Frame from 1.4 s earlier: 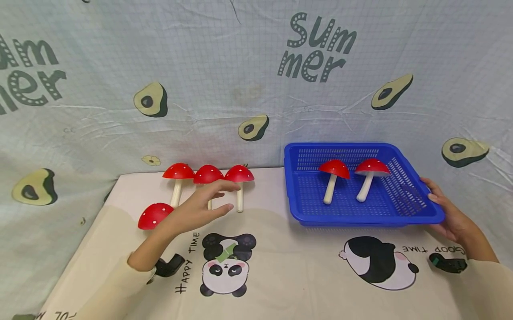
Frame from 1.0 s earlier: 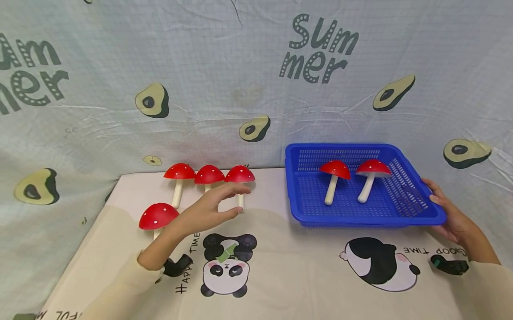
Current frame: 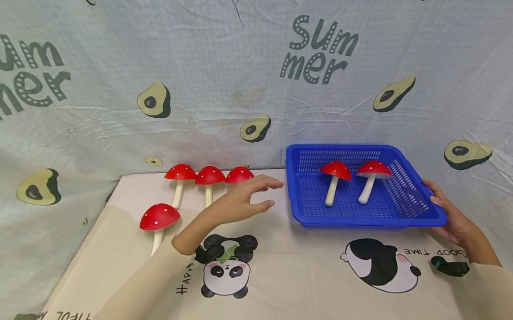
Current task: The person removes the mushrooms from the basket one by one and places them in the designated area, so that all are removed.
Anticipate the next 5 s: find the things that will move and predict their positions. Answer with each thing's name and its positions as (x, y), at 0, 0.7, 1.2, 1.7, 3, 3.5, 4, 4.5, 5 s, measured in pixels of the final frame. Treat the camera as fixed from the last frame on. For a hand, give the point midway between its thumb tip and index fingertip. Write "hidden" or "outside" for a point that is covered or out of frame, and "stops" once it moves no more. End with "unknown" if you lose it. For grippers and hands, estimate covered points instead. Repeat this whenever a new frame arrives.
left hand: (274, 195) (287, 183) (303, 172) (323, 164) (343, 160) (340, 163) (338, 167) stops

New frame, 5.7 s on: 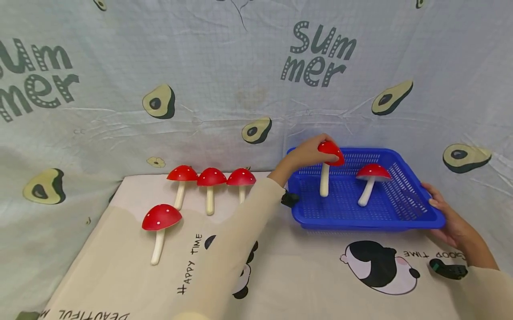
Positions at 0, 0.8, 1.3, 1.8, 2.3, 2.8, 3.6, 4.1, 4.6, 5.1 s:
red-capped toy mushroom: (329, 161) (310, 164) (296, 170) (289, 176) (269, 182) (262, 186) (239, 192) (223, 199) (216, 204) (212, 209)
left hand: (332, 152) (317, 155) (305, 164) (296, 168) (277, 173) (270, 176) (246, 184) (231, 192) (224, 196) (219, 200)

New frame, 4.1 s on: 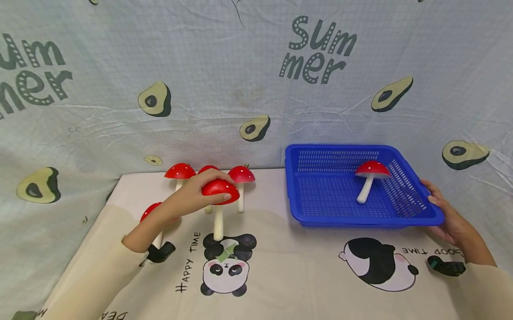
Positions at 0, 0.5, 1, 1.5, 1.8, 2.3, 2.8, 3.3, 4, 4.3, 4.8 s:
red-capped toy mushroom: (220, 199) (213, 204) (209, 208) (207, 213) (206, 215) (205, 219) (203, 226) stops
left hand: (227, 191) (221, 196) (216, 200) (213, 206) (212, 208) (213, 212) (212, 219) (206, 219) stops

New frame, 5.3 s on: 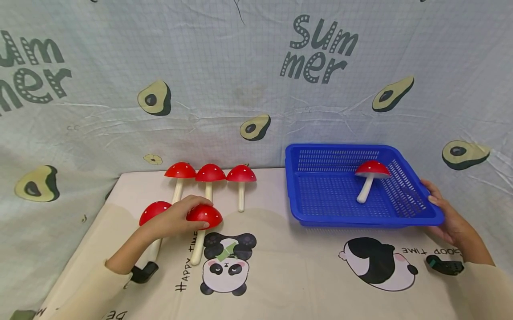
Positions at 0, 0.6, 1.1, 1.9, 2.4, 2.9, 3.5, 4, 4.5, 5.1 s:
left hand: (206, 216) (208, 214) (207, 210) (220, 198) (230, 196) (244, 195) (257, 194) (264, 196) (274, 194) (290, 187)

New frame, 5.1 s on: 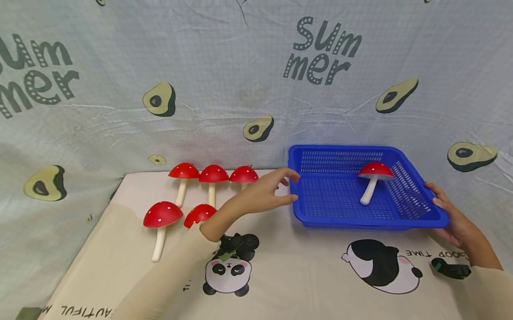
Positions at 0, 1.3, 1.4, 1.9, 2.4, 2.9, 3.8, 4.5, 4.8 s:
left hand: (293, 188) (317, 169) (319, 169) (332, 165) (334, 160) (331, 157) (347, 164) (365, 173) (366, 176)

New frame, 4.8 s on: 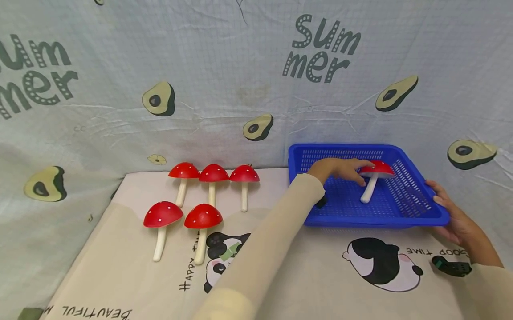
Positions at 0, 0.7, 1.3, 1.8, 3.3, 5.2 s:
red-capped toy mushroom: (375, 175) (375, 176) (376, 180) (377, 183) (384, 202) (292, 173)
left hand: (367, 176) (366, 177) (369, 181) (375, 179) (386, 198) (295, 164)

